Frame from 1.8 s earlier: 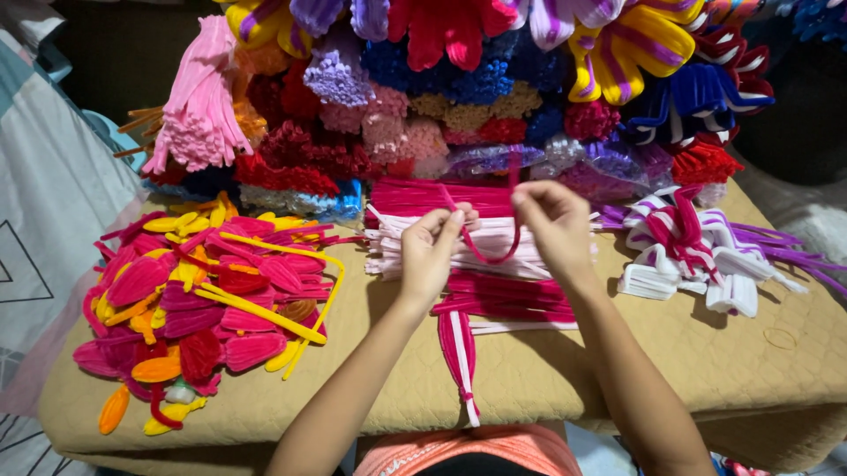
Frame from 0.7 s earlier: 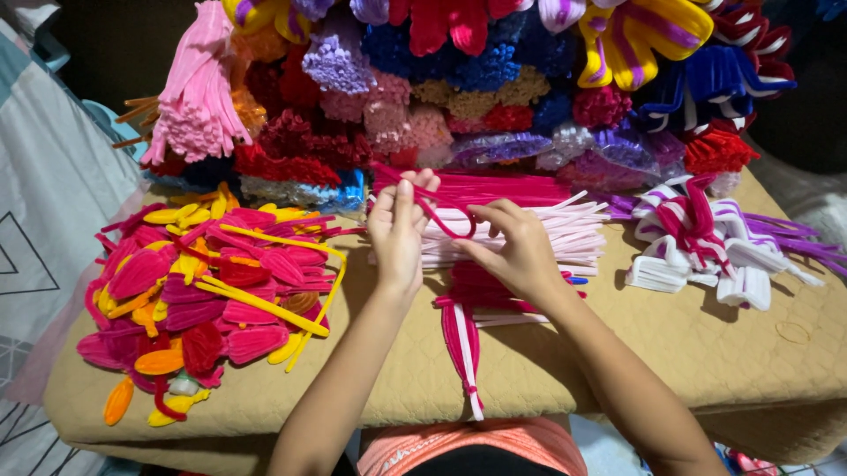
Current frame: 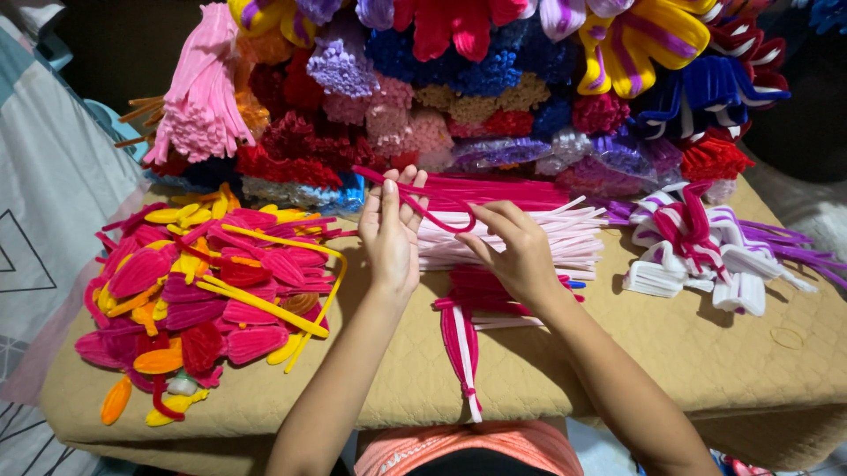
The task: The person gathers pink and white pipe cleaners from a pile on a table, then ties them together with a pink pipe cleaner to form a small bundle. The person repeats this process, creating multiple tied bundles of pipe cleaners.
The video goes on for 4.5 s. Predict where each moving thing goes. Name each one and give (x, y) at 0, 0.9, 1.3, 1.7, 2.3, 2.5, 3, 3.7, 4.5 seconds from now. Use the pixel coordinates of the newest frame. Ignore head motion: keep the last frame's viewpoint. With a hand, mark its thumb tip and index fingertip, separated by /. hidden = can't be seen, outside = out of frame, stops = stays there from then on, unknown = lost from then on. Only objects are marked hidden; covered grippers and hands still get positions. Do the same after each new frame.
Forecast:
dark pink pipe cleaner: (423, 208) (517, 256) hidden hidden hidden hidden hidden hidden hidden
dark pink pipe cleaner: hidden hidden hidden hidden hidden hidden (481, 143) (446, 200) (514, 216)
left hand: (388, 182)/(395, 170) (352, 179)/(362, 151) (387, 183)/(405, 167) (403, 186)/(416, 173) (406, 186)/(420, 175) (406, 186)/(420, 176) (421, 187)/(432, 174) (405, 175)/(413, 163) (432, 184)/(444, 183)
right hand: (463, 232)/(468, 207) (562, 269)/(559, 256) (570, 256)/(569, 238) (495, 193)/(492, 190) (493, 199)/(490, 195) (492, 204)/(490, 198) (516, 163)/(508, 148) (496, 234)/(491, 229) (598, 157)/(597, 161)

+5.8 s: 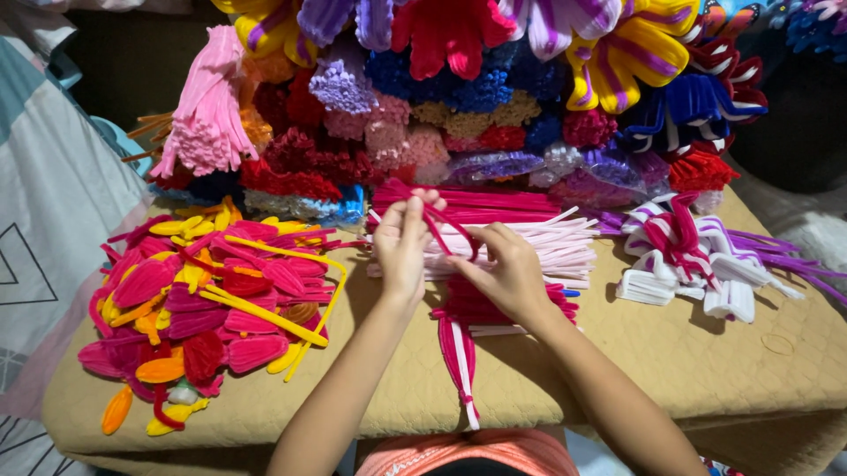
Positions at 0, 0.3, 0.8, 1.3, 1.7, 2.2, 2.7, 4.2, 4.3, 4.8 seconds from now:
dark pink pipe cleaner: hidden hidden hidden hidden hidden (453, 195) (414, 200) (506, 181) (506, 183) (511, 174)
left hand: (416, 197)/(425, 196) (395, 194)/(401, 186) (399, 194)/(405, 186) (385, 191)/(389, 174) (403, 196)/(410, 184) (443, 198)/(448, 181) (372, 179)/(380, 165) (409, 197)/(414, 189) (410, 197)/(415, 189) (422, 197)/(427, 181)
right hand: (451, 259)/(462, 232) (455, 250)/(463, 229) (467, 248)/(465, 247) (541, 250)/(534, 239) (483, 205)/(483, 200) (476, 237)/(474, 225) (481, 242)/(478, 235) (580, 164)/(585, 165) (581, 169)/(584, 173) (597, 160)/(592, 161)

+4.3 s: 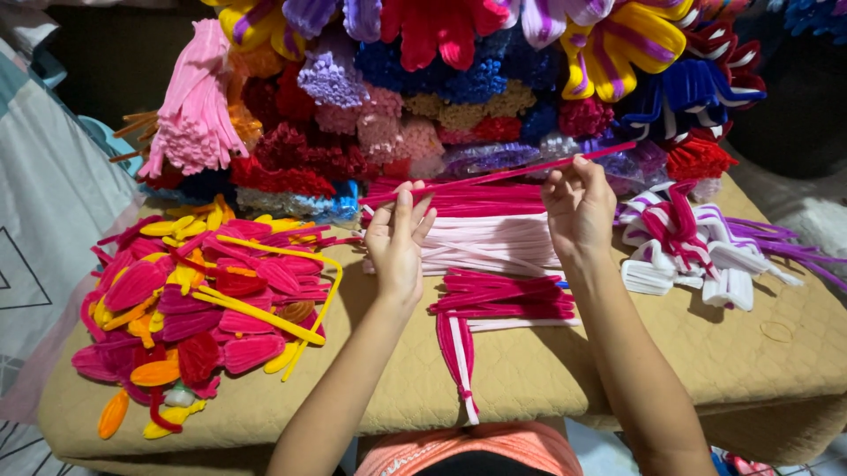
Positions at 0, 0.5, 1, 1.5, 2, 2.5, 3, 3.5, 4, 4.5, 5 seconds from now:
dark pink pipe cleaner: (500, 176) (505, 167) (470, 172) (476, 182) (484, 176) (472, 243) (463, 244) (408, 207) (403, 205) (495, 303) hidden
left hand: (403, 193)/(408, 184) (415, 193)/(420, 176) (399, 191)/(403, 171) (401, 193)/(407, 173) (393, 189)/(402, 172) (455, 215)/(457, 210) (462, 212)/(466, 206) (383, 186)/(391, 176) (379, 190)/(385, 182) (365, 186)/(372, 167) (429, 210)/(436, 196)
right hand: (576, 159)/(579, 164) (592, 151)/(587, 152) (540, 172)/(520, 185) (524, 174)/(516, 194) (572, 158)/(564, 156) (471, 214)/(473, 198) (463, 227)/(460, 213) (438, 244)/(446, 218) (450, 236)/(446, 230) (537, 312)/(531, 285) (495, 218)/(489, 205)

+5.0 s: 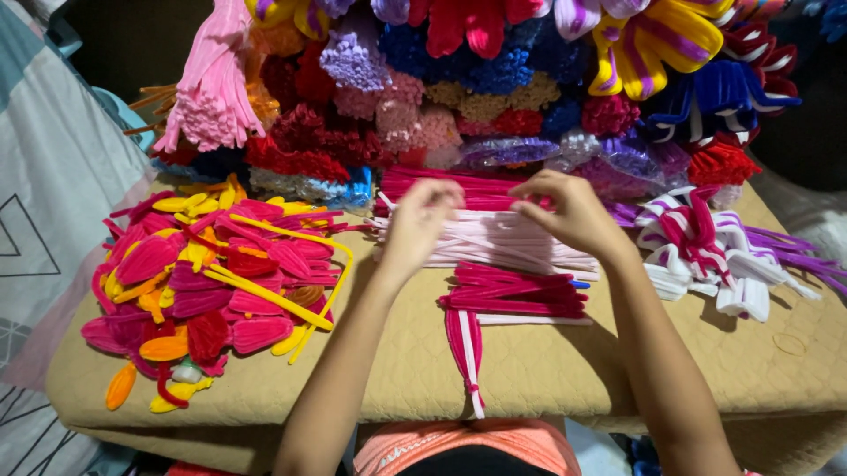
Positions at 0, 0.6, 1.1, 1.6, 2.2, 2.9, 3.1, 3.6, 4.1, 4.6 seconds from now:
tied pink and white pipe cleaner bundle: (466, 356) (414, 320) (398, 298) stops
folded white pipe cleaner: (532, 320) (532, 320) (532, 320) (532, 320) (530, 311) (504, 209) (476, 188) (467, 202) (495, 204) (525, 203)
folded dark pink pipe cleaner: hidden hidden (528, 279) (503, 227) (493, 212) (499, 238) (501, 245) (503, 247) (506, 178) (504, 184)
left hand: (452, 199)/(460, 185) (417, 343)/(395, 321) (509, 297)/(501, 296) (536, 266)/(529, 261) (513, 251)/(510, 259) (517, 242)/(520, 243) (486, 215)/(488, 214) (496, 229)/(491, 218) (506, 235)/(502, 229) (514, 238)/(508, 235)
right hand: (519, 211)/(513, 198) (569, 289)/(557, 269) (564, 297)/(561, 289) (537, 265)/(534, 260) (580, 325)/(576, 310) (500, 265)/(503, 250) (519, 293)/(532, 301) (520, 292)/(519, 293) (509, 235)/(507, 235) (512, 245)/(510, 238)

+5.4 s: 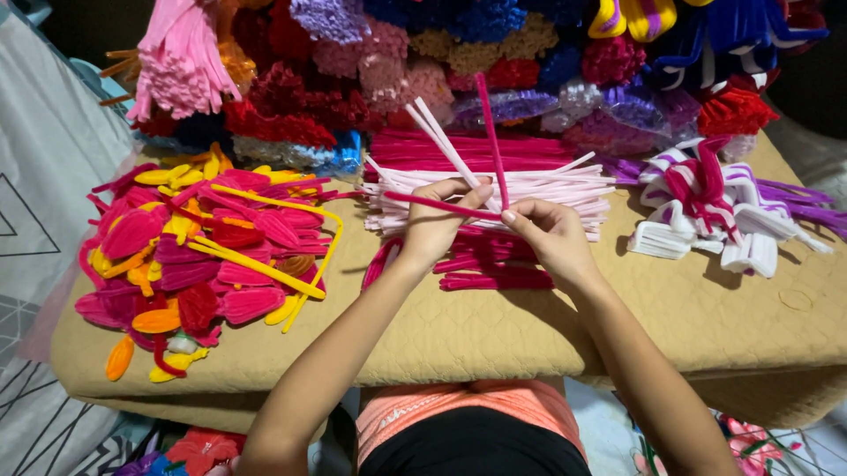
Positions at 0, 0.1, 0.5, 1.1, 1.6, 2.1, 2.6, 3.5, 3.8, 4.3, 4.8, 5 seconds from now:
folded white pipe cleaner: (454, 155) (451, 156) (447, 179) (436, 230) (412, 236) (424, 239) (445, 240) (426, 240) (418, 248) (426, 246) (443, 247) (464, 238)
folded dark pink pipe cleaner: (495, 192) (497, 194) (506, 193) (484, 247) (460, 259) (471, 263) (487, 264) (480, 260) (472, 258) (473, 258) (471, 258) (488, 261)
left hand: (492, 185)/(486, 182) (492, 184)/(487, 179) (487, 240)/(482, 223) (491, 269)/(485, 267) (465, 284)/(457, 281) (469, 294)/(466, 288) (489, 294)/(485, 286) (478, 282)/(478, 277) (476, 282)/(474, 271) (483, 295)/(474, 297) (482, 298)/(476, 294) (491, 309)/(484, 297)
right hand: (503, 215)/(502, 216) (501, 214)/(500, 215) (507, 214)/(507, 219) (493, 282)/(492, 282) (460, 292)/(457, 291) (468, 299)/(468, 300) (486, 306)/(485, 307) (477, 306)/(475, 303) (474, 301)/(472, 300) (480, 300)/(479, 297) (472, 307)/(473, 304) (480, 303)/(482, 300)

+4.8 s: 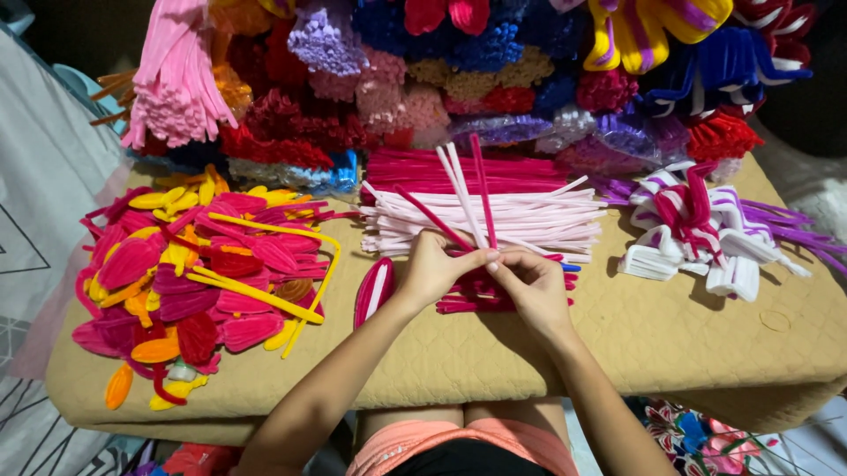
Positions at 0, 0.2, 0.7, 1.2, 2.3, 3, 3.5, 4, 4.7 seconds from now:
folded white pipe cleaner: (464, 201) (484, 192) (500, 193) (491, 203) (389, 167) (372, 169) (468, 207) (490, 206) (456, 209)
folded dark pink pipe cleaner: (486, 218) (503, 220) (504, 221) (494, 218) (400, 173) (383, 171) (478, 215) (483, 224) (463, 231)
folded dark pink pipe cleaner: hidden hidden hidden hidden (500, 295) (502, 295) (490, 225) (506, 213) (527, 231)
left hand: (498, 255)/(490, 252) (506, 264)/(499, 253) (500, 264)/(500, 260) (494, 262)/(489, 260) (444, 208)/(444, 211) (432, 203)/(434, 201) (504, 260)/(495, 256) (510, 268)/(505, 266) (497, 248)/(494, 247)
right hand: (486, 266)/(488, 262) (493, 262)/(495, 260) (490, 267)/(492, 263) (481, 279)/(479, 273) (557, 312)/(551, 301) (574, 299)/(565, 289) (504, 268)/(510, 249) (507, 268)/(516, 253) (508, 254)/(506, 257)

